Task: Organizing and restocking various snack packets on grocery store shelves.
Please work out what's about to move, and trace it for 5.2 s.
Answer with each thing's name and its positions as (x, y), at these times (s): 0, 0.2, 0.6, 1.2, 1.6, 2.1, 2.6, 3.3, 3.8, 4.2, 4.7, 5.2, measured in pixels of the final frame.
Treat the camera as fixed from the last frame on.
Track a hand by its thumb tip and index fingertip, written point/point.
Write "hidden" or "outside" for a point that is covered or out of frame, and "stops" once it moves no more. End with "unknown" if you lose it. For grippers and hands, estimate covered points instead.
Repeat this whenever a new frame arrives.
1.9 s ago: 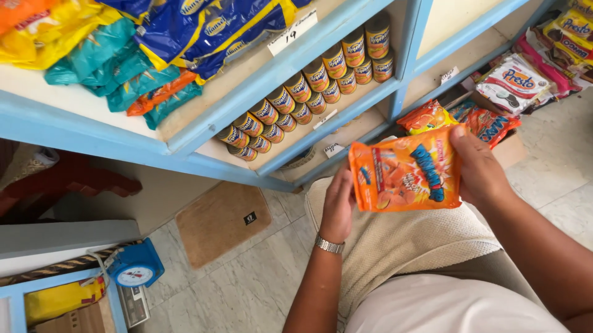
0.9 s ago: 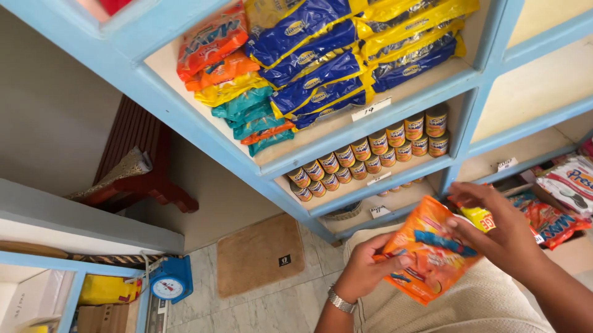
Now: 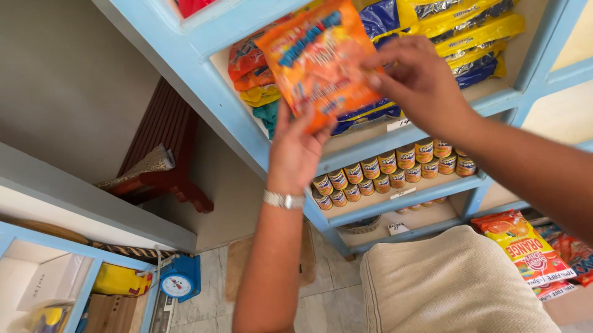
orange candy packet with blue lettering: (320, 63) (274, 46) (263, 37) (261, 39) (267, 38) (261, 38) (243, 41) hidden hidden hidden hidden hidden
left hand: (310, 108)/(298, 81) (260, 52)/(257, 40) (296, 65)/(243, 31) (291, 65)/(258, 24) (293, 68)/(257, 28) (306, 73)/(288, 26) (302, 63)/(269, 30) (399, 157)/(386, 130) (521, 252)/(532, 236) (553, 265)/(554, 256) (549, 276)/(547, 275) outside
right hand: (374, 80)/(369, 64) (314, 33)/(308, 25) (292, 27)/(274, 14) (293, 40)/(274, 13) (295, 42)/(276, 20) (359, 105)/(334, 86) (494, 195)/(488, 169) outside outside outside (565, 297)/(574, 291) (557, 294)/(572, 290)

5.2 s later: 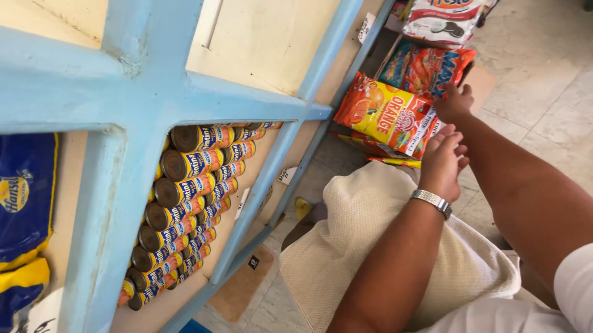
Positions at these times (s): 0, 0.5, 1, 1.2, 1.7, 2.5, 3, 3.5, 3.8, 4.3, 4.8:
red-orange Maxx candy packet: (437, 70) (445, 72) (446, 75) (441, 76) (441, 73) (468, 218) outside outside outside outside outside
left hand: (459, 134)/(454, 126) (468, 138)/(464, 130) (472, 140)/(467, 132) (472, 141)/(467, 132) (471, 137)/(467, 130) (457, 176)/(417, 150) outside/(466, 306) outside outside outside outside
right hand: (435, 101)/(443, 84) (451, 89)/(467, 83) (439, 91)/(456, 85) (446, 87)/(447, 89) (456, 75)/(455, 79) (508, 164)/(497, 163) (539, 244)/outside outside/(371, 284) outside/(341, 323) outside outside

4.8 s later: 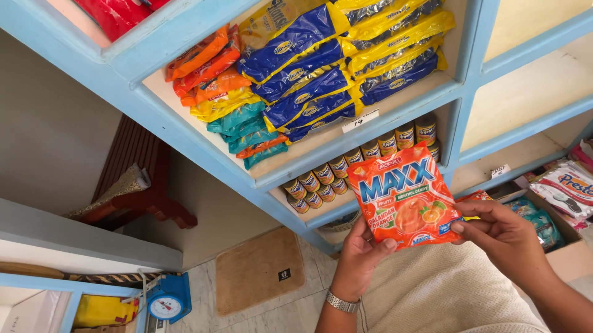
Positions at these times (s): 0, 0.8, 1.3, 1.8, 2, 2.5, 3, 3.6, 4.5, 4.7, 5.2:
red-orange Maxx candy packet: (404, 198) (327, 47) (305, 4) outside outside hidden hidden hidden hidden hidden hidden
left hand: (394, 241)/(384, 206) (310, 90)/(304, 63) (294, 13)/(290, 5) (306, 14)/outside (312, 18)/outside (430, 189)/(448, 175) (469, 204)/(465, 189) (458, 212)/(458, 212) (509, 210)/(500, 205) (538, 214)/(527, 208) (559, 215)/(547, 210)
right hand: (462, 227)/(459, 207) (392, 102)/(378, 69) (346, 40)/outside (344, 32)/outside (350, 34)/outside (478, 160)/(464, 144) (522, 228)/(518, 216) (519, 265)/(518, 254) (547, 244)/(554, 236) (540, 235)/(545, 225) (535, 231)/(532, 211)

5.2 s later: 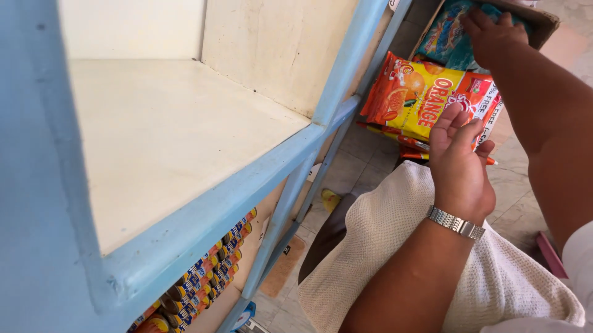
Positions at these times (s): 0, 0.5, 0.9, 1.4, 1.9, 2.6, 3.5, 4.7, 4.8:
teal candy packet: (477, 37) (490, 45) (536, 85) (526, 327) outside outside outside outside outside
left hand: (474, 120)/(457, 106) (463, 118)/(447, 105) (439, 137)/(419, 123) (457, 284)/(455, 251) outside outside outside outside outside
right hand: (480, 45)/(461, 16) (515, 58)/(511, 42) (553, 94)/(576, 87) (556, 260)/(548, 233) outside outside outside outside outside

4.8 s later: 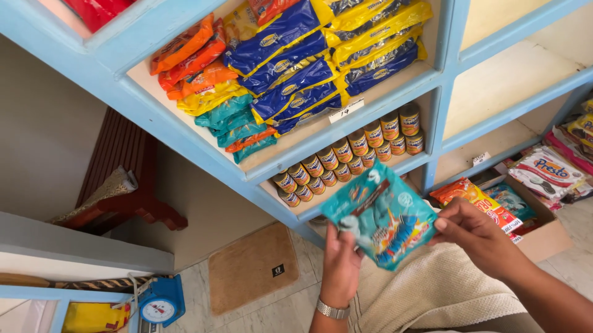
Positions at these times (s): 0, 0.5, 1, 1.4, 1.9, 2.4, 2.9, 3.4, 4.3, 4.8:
teal candy packet: (382, 216) (327, 136) (254, 27) (243, 25) (257, 17) (301, 59) (363, 171) (387, 217) (377, 217) (387, 222)
left hand: (344, 230)/(342, 209) (317, 182)/(277, 147) (227, 44)/(213, 24) (218, 30)/(211, 27) (258, 42)/(244, 12) (282, 97)/(255, 51) (348, 187)/(341, 170) (369, 219)/(364, 197) (346, 217)/(355, 217) (353, 228)/(358, 232)
right hand: (441, 222)/(437, 226) (391, 152)/(391, 136) (291, 25)/(280, 12) (270, 5)/(248, 0) outside (325, 43)/(310, 49) (402, 190)/(388, 172) (432, 207)/(426, 205) (412, 233)/(403, 219) (420, 220)/(416, 212)

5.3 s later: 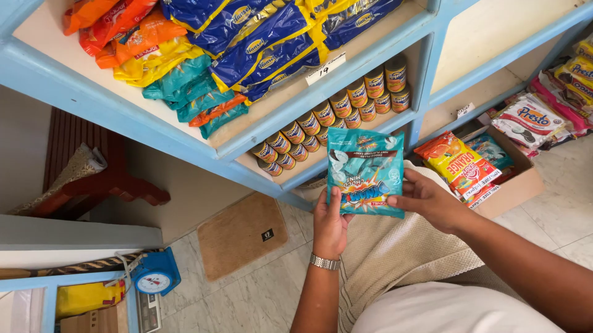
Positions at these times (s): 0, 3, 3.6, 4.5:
left hand: (333, 189)/(340, 183) (282, 23)/(285, 4) (458, 159)/(456, 144) (506, 155)/(494, 153)
right hand: (390, 202)/(381, 173) (402, 67)/(377, 51) (512, 154)/(509, 145) (523, 176)/(530, 171)

